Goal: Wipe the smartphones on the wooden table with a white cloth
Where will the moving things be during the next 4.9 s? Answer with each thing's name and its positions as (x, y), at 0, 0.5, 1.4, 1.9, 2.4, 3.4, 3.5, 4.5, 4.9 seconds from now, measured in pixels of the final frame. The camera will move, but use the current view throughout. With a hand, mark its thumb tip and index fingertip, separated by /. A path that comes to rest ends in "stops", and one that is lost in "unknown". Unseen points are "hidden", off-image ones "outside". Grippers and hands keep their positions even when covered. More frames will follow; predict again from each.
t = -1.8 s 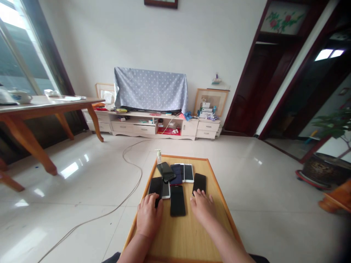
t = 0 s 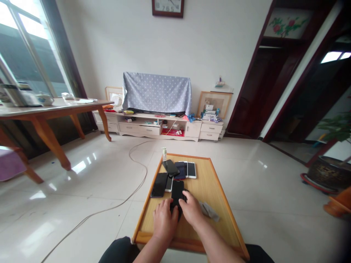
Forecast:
white cleaning cloth: (210, 212) (210, 212) (210, 212) (210, 212) (210, 212) (204, 207) (202, 210) (190, 215) (201, 211)
black smartphone with white sticker: (179, 210) (177, 202) (173, 211) (172, 215) (177, 217) (186, 220) (188, 221) (193, 220) (191, 222)
plain black smartphone: (177, 194) (171, 199) (167, 198) stops
left hand: (174, 207)/(173, 202) (169, 215)/(164, 203) (166, 223)/(162, 219) (172, 233)/(163, 226) (174, 241)/(167, 238) (185, 250)/(178, 230) (186, 251)/(180, 229) (185, 249)/(180, 229) (188, 254)/(179, 233)

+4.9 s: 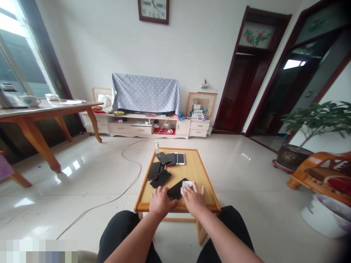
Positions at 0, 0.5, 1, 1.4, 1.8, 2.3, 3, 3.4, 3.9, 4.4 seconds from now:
white cleaning cloth: (187, 185) (179, 191) (176, 191) (171, 193) (179, 189) (182, 187) (181, 191) (178, 193) (180, 188) (184, 180)
right hand: (183, 192)/(181, 189) (184, 189)/(182, 187) (185, 189)/(183, 190) (177, 193)/(176, 196) (184, 191)/(180, 191) (183, 192)/(180, 189) (184, 195)/(181, 191) (182, 199)/(178, 195) (183, 195)/(179, 192) (185, 186)/(182, 184)

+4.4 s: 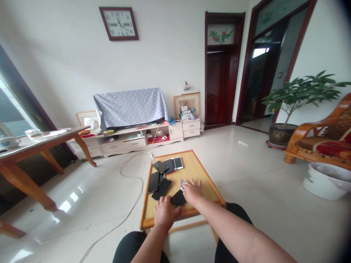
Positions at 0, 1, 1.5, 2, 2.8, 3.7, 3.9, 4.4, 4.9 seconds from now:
white cleaning cloth: (183, 184) (184, 197) (182, 200) (181, 200) (182, 191) (180, 177) (176, 179) (182, 173) (181, 181)
black smartphone with white sticker: (180, 197) (182, 195) (180, 193) (181, 194) (179, 195) (175, 189) stops
left hand: (179, 207)/(171, 198) (179, 207)/(172, 200) (177, 204)/(171, 203) (177, 207)/(173, 202) (174, 204)/(175, 203) (171, 195)/(173, 196) (170, 193)/(172, 196) (170, 192)/(171, 193) (169, 194)/(169, 190)
right hand: (184, 191)/(181, 189) (185, 201)/(183, 199) (185, 204)/(181, 199) (182, 201)/(180, 200) (179, 190)/(179, 190) (178, 177)/(178, 182) (176, 178)/(175, 179) (182, 172)/(182, 175) (184, 181)/(181, 180)

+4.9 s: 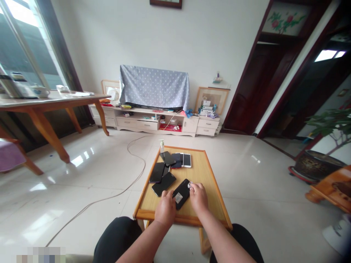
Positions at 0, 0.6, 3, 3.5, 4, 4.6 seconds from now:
white cleaning cloth: (190, 186) (189, 198) hidden hidden (193, 191) (193, 191)
black smartphone with white sticker: (181, 194) (185, 199) hidden hidden (191, 194) (190, 198)
left hand: (174, 197)/(174, 192) (182, 211)/(177, 197) unknown
right hand: (193, 188)/(190, 184) (189, 206)/(187, 197) unknown

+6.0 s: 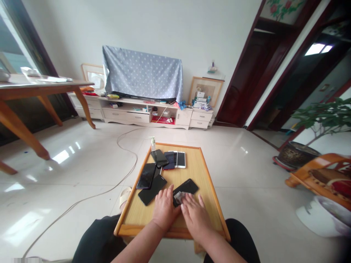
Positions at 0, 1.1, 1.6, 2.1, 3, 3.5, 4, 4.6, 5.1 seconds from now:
white cleaning cloth: (180, 197) (179, 184) (180, 187) (182, 180) (193, 181) (195, 196) (181, 210) (198, 195) (201, 195)
black smartphone with white sticker: (184, 192) (180, 191) (179, 189) (177, 187) (182, 189) (185, 199) (187, 203) (190, 202) (189, 201)
left hand: (178, 204)/(173, 186) (177, 205)/(172, 186) (176, 202)/(171, 185) (173, 200)/(170, 184) (178, 203)/(175, 189) (181, 217)/(178, 201) (179, 227)/(178, 206) (184, 219)/(182, 202) (183, 216)/(180, 198)
right hand: (185, 203)/(182, 194) (184, 187)/(182, 184) (184, 189)/(179, 188) (183, 181)/(182, 184) (195, 183)/(193, 186) (199, 197)/(194, 196) (186, 214)/(185, 218) (196, 204)/(191, 201) (202, 203)/(198, 195)

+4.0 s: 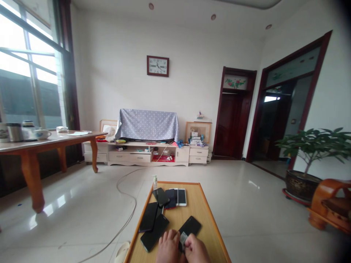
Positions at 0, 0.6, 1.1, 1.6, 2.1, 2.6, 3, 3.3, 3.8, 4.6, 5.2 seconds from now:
white cleaning cloth: (184, 240) (196, 223) (200, 224) (203, 229) (208, 234) (202, 230) (202, 228) (214, 220) (193, 232) (184, 222) (183, 227)
black smartphone with white sticker: (188, 232) (191, 231) (190, 231) (193, 234) (199, 242) (201, 235) (202, 235) (200, 238) (199, 225) (191, 218) (189, 219)
left hand: (182, 255)/(181, 237) (186, 247)/(184, 232) (185, 246)/(182, 228) (191, 246)/(182, 237) (197, 248)/(191, 239) (199, 246)/(197, 243) (198, 245)/(196, 237) (196, 240)/(191, 234) (190, 231)/(187, 225) (179, 226)/(181, 221) (178, 228)/(179, 223)
right hand: (188, 245)/(188, 248) (195, 231)/(192, 231) (201, 231)/(198, 225) (206, 240)/(201, 229) (215, 242)/(209, 237) (205, 229)/(204, 231) (204, 224)/(201, 228) (216, 211)/(213, 214) (206, 233)/(201, 231) (183, 254)/(178, 232) (185, 251)/(181, 228)

